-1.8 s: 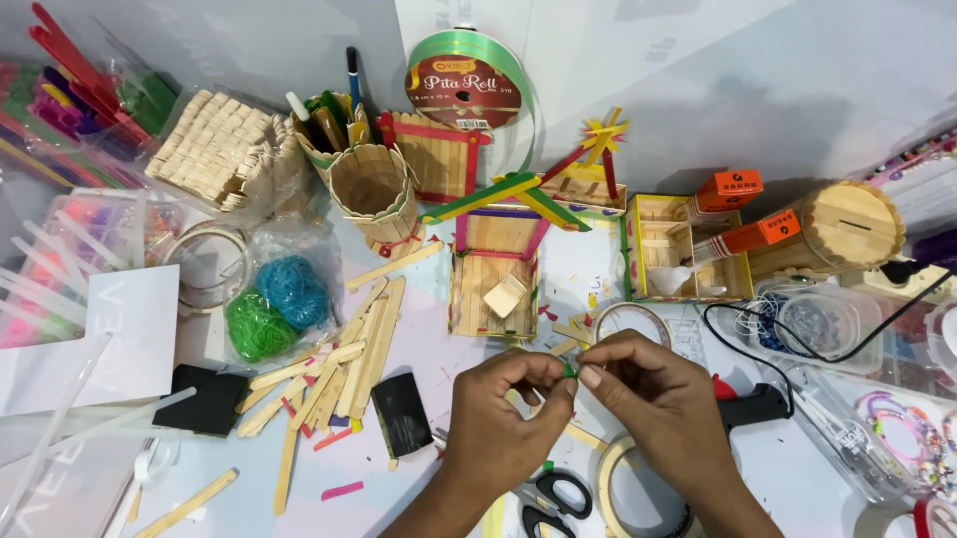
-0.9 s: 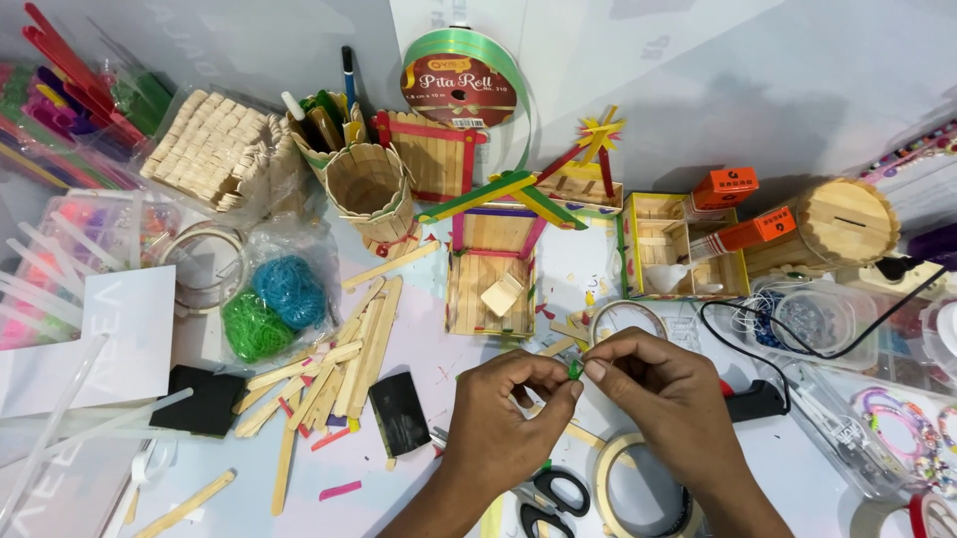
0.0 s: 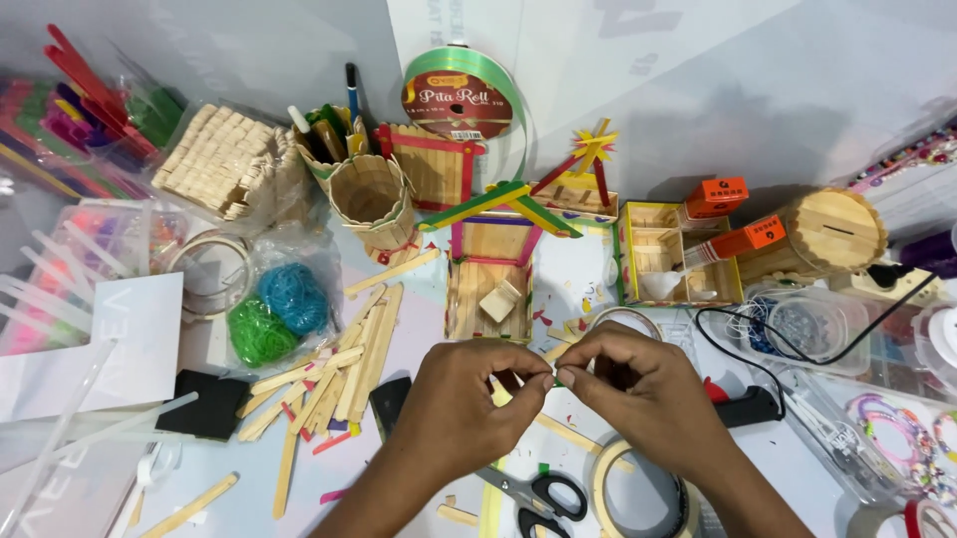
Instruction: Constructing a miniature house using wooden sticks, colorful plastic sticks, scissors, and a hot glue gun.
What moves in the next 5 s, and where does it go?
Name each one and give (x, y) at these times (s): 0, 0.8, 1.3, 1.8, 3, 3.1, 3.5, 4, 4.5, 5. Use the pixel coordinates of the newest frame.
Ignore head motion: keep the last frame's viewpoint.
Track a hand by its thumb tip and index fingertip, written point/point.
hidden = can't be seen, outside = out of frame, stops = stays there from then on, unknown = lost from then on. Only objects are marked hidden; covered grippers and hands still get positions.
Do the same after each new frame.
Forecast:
small green leaf decoration: (556, 380) (543, 331) (534, 299) (549, 353) (541, 352) (541, 351) (554, 364) (559, 365) (514, 303) hidden
left hand: (545, 378)/(554, 379) (481, 271)/(492, 265) (515, 306)/(524, 296) (527, 349)/(536, 351) (522, 360)/(525, 355) (521, 357)/(523, 355) (534, 368)/(537, 368) (533, 365)/(536, 360) (499, 310)/(506, 309) (495, 268)/(503, 259)
right hand: (561, 373)/(559, 377) (603, 358)/(596, 356) (564, 344)/(559, 315) (538, 370)/(538, 355) (539, 409)/(549, 416) (527, 429)/(555, 444) (570, 377)/(564, 364) (569, 375)/(565, 377) (572, 362)/(562, 349) (571, 370)/(564, 360)

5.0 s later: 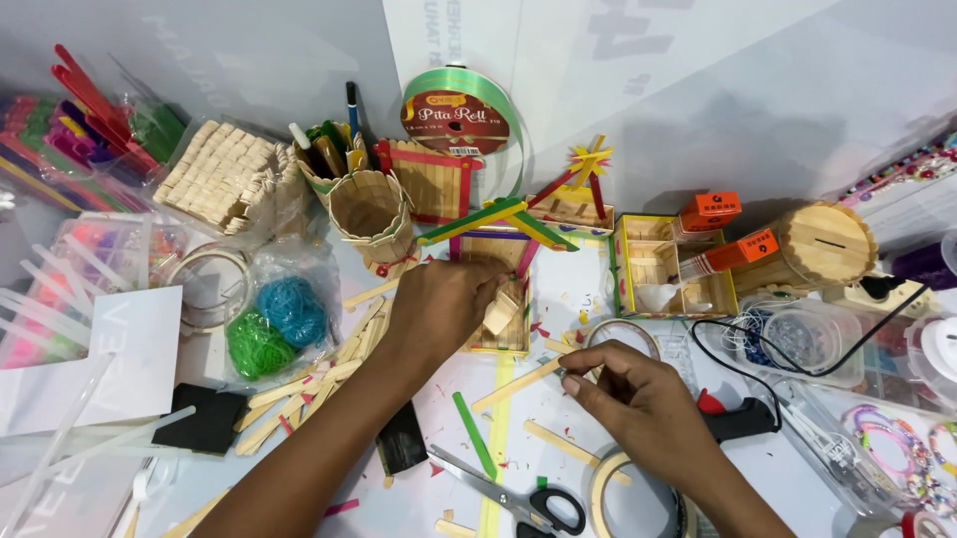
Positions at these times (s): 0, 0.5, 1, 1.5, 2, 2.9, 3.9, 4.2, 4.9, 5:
black hot glue gun: (733, 418) (733, 418) (733, 418) (733, 418) (688, 424) (643, 312) (630, 278) (625, 284) (553, 295) (548, 296)
left hand: (494, 281)/(502, 272) (485, 278)/(489, 290) (479, 275)/(487, 288) (487, 273)/(490, 280) (493, 276)/(496, 264) (492, 289)/(503, 275) (474, 304)/(473, 300) (459, 310)/(462, 311) (485, 367)/(478, 381) (489, 371)/(479, 388)
right hand: (569, 383)/(563, 373) (567, 383)/(561, 374) (563, 361)/(559, 353) (636, 362)/(619, 344) (726, 448)/(690, 390) (667, 360)/(646, 362) (654, 291)/(604, 325) (618, 323)/(603, 318) (573, 324)/(557, 291) (576, 319)/(554, 286)

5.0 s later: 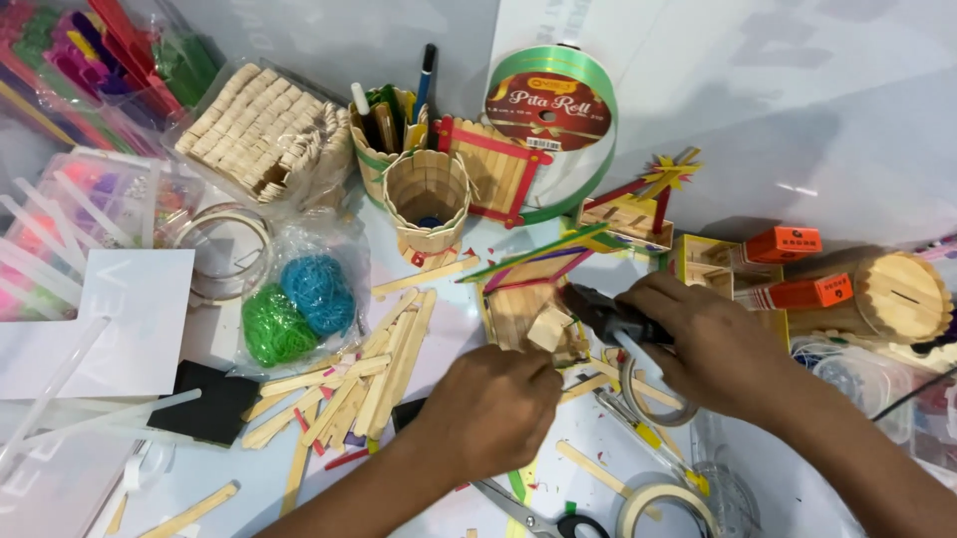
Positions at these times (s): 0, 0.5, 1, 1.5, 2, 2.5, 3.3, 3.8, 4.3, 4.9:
miniature stick house with green and yellow roof: (532, 294) (532, 294) (532, 294) (532, 294) (532, 294) (543, 291) (562, 330) (560, 346) stops
black hot glue gun: (616, 317) (597, 301) (616, 319) (713, 342) (730, 349) (745, 347) (661, 323) (628, 323) stops
left hand: (541, 391)/(529, 407) (530, 398)/(534, 402) (521, 375)/(525, 379) (533, 421)/(534, 436) (503, 330)/(466, 305) (518, 280)/(508, 283) (533, 307)/(523, 312) (533, 313)/(527, 308) stops
right hand: (638, 343)/(617, 304) (622, 332)/(604, 292) (640, 347)/(619, 308) (710, 359)/(697, 328) (723, 376)/(714, 343) (729, 381)/(726, 355) (649, 351)/(645, 340) (633, 352)/(628, 338) (628, 354)/(617, 328) (628, 352)/(627, 336)

